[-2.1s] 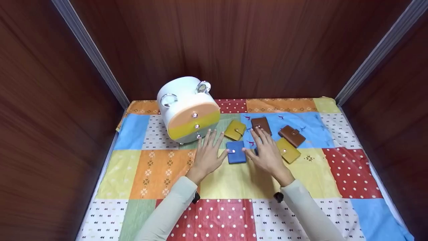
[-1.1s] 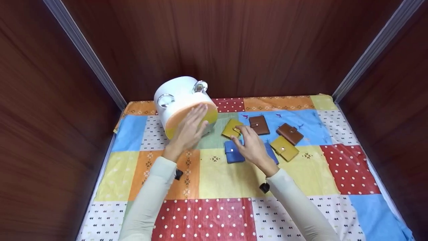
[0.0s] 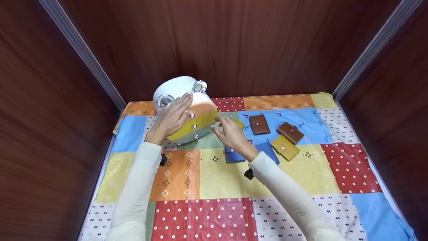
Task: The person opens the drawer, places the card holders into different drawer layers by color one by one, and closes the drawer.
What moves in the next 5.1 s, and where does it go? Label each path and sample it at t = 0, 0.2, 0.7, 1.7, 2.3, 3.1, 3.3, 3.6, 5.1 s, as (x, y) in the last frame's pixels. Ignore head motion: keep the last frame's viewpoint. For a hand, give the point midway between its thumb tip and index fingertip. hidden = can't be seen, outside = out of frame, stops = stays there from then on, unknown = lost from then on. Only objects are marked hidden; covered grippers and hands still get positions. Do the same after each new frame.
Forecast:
orange plastic drawer: (193, 114) (193, 114) (193, 114) (193, 113) (193, 113) (193, 114) (194, 114) (194, 116) (196, 123)
right hand: (216, 121) (212, 118) (201, 115) (196, 115) (195, 115) (197, 117) (198, 118) (199, 121) (205, 133)

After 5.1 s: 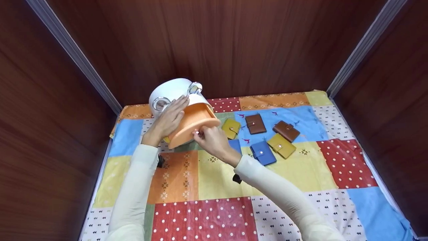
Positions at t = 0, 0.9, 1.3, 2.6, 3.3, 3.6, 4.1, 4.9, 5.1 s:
right hand: (202, 134) (204, 139) (204, 141) (206, 140) (218, 131) (224, 130) (232, 126) (248, 121) (252, 121)

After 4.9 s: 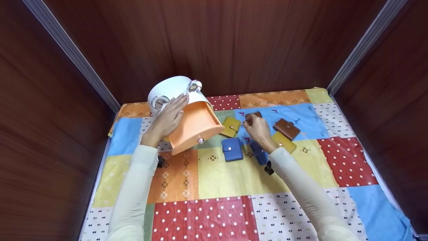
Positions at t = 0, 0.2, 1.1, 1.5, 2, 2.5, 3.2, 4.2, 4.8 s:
right hand: (248, 119) (252, 119) (263, 120) (264, 121) (265, 124) (267, 124) (265, 122) (263, 122) (262, 118)

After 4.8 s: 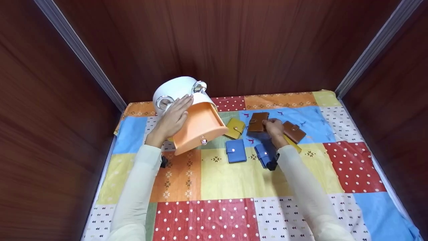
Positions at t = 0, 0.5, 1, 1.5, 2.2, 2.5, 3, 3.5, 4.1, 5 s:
brown card holder: (258, 123) (257, 119) (254, 116) (251, 115) (243, 113) (239, 111) (233, 109) (230, 108) (224, 109) (214, 113)
right hand: (267, 120) (267, 116) (263, 113) (260, 110) (253, 107) (249, 105) (245, 103) (241, 101) (234, 101) (224, 105)

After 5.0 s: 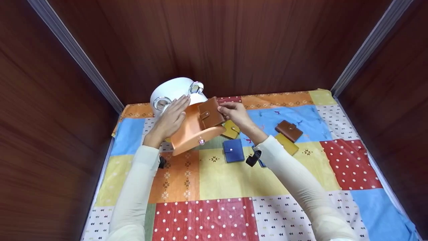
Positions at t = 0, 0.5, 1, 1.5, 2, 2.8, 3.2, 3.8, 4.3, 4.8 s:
brown card holder: (211, 113) (206, 115) (201, 117) (196, 120) (191, 123) stops
right hand: (221, 105) (216, 107) (210, 109) (205, 111) (198, 115) (207, 113) (217, 109) (239, 109) (259, 110) (273, 112)

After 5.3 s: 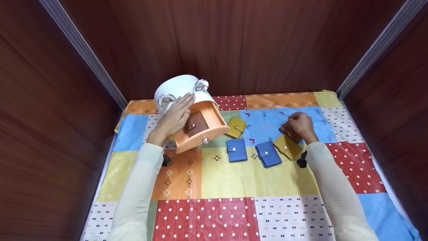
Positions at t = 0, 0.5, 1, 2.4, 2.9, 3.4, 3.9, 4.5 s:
brown card holder: (290, 133) (290, 133) (291, 130) (292, 130) (292, 131) (292, 126) (289, 122) (278, 116)
right hand: (292, 117) (301, 124) (300, 128) (302, 122) (301, 123) (301, 118) (299, 114) (289, 109)

